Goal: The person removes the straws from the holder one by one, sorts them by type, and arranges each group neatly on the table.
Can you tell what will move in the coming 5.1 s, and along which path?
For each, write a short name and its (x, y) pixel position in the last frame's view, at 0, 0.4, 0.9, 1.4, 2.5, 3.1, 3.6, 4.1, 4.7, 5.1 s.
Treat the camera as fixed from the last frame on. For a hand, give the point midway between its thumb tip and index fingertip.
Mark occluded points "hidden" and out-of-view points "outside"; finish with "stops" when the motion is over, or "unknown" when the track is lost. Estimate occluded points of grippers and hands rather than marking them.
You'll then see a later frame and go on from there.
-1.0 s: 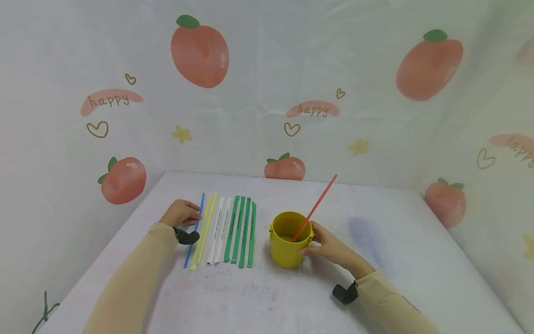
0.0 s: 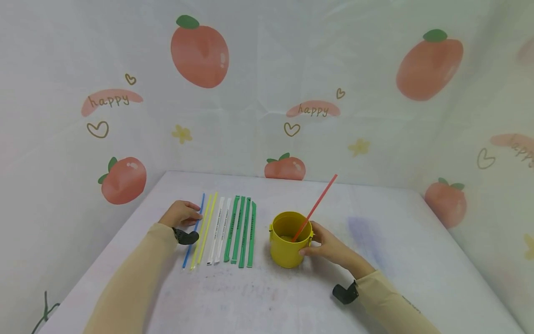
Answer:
left hand: (196, 216) (196, 216) (197, 217) (196, 215) (231, 176) (282, 179) (307, 194) (313, 203) (314, 210) (315, 212)

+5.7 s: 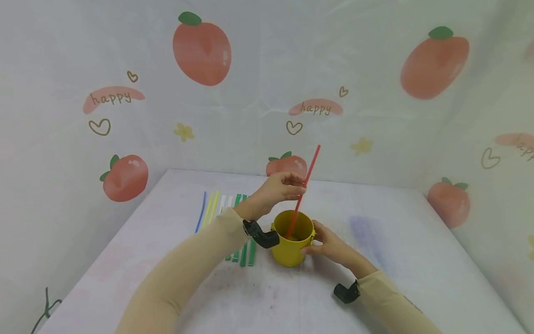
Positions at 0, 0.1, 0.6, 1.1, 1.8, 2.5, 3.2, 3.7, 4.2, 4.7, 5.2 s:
red straw: (303, 191) (300, 187) (273, 160) (244, 165) (219, 195) (194, 216) (190, 226) stops
left hand: (304, 187) (300, 182) (270, 149) (239, 148) (220, 174) (194, 197) (189, 210) (190, 214) stops

